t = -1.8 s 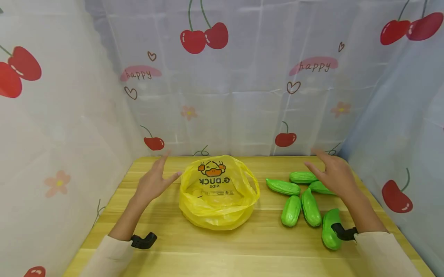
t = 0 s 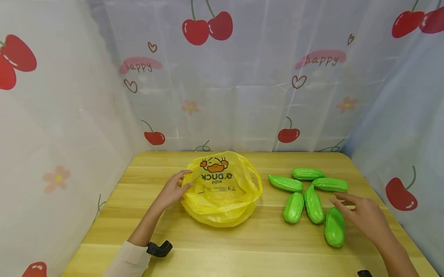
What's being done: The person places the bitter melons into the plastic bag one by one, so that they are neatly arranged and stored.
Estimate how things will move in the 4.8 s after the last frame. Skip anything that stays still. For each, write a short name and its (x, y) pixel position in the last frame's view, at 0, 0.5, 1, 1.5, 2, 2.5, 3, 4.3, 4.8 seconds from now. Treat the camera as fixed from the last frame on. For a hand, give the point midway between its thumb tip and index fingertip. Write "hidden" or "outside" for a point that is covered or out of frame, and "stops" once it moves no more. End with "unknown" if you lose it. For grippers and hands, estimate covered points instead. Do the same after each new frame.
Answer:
green bitter melon: (334, 227) (334, 227) (334, 227) (334, 227) (334, 226) (335, 226) (338, 221) (328, 199) (312, 190)
right hand: (335, 198) (334, 203) (341, 204) (340, 211) (336, 215) (337, 220) (342, 224) (337, 205) (322, 195)

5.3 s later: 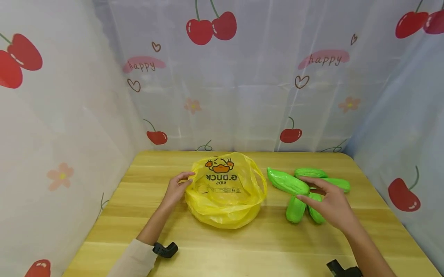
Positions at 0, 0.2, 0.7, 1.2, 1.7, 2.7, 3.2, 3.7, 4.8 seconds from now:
green bitter melon: (289, 182) (276, 179) (248, 175) (228, 172) (222, 170) (219, 173) (219, 175) stops
right hand: (299, 187) (287, 183) (259, 178) (239, 173) (232, 170) (228, 173) stops

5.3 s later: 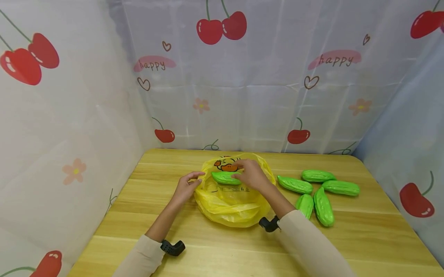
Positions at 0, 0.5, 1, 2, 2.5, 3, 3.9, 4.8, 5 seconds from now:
right hand: (233, 171) (240, 167) (253, 168) (294, 183) (313, 191) (326, 202) (328, 208) stops

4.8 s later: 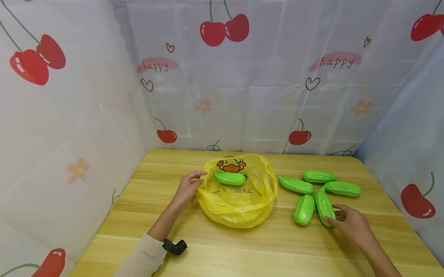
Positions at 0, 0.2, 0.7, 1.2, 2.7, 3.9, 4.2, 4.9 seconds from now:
green bitter melon: (325, 208) (325, 208) (328, 206) (331, 199) (299, 181) (267, 177) (258, 176) (239, 180)
right hand: (330, 211) (331, 211) (334, 210) (337, 205) (309, 186) (278, 179) (270, 179) (250, 181)

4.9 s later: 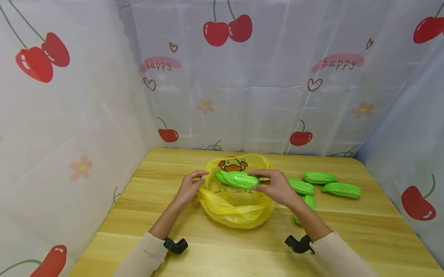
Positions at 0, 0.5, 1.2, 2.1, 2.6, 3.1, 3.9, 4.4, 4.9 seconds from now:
green bitter melon: (241, 180) (234, 182) (233, 185) stops
right hand: (252, 181) (244, 182) (243, 185) (242, 186) (243, 188) (244, 188) (244, 181) (261, 177) (279, 181)

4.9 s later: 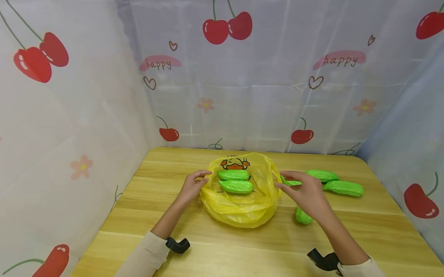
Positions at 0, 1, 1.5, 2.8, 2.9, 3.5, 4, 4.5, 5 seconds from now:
green bitter melon: (305, 213) (305, 213) (305, 213) (308, 209) (308, 209) (311, 204) (315, 196) (313, 194) (300, 190)
right hand: (280, 180) (308, 198) (313, 203) (309, 206) (310, 206) (316, 204) (320, 199) (316, 196) (307, 193)

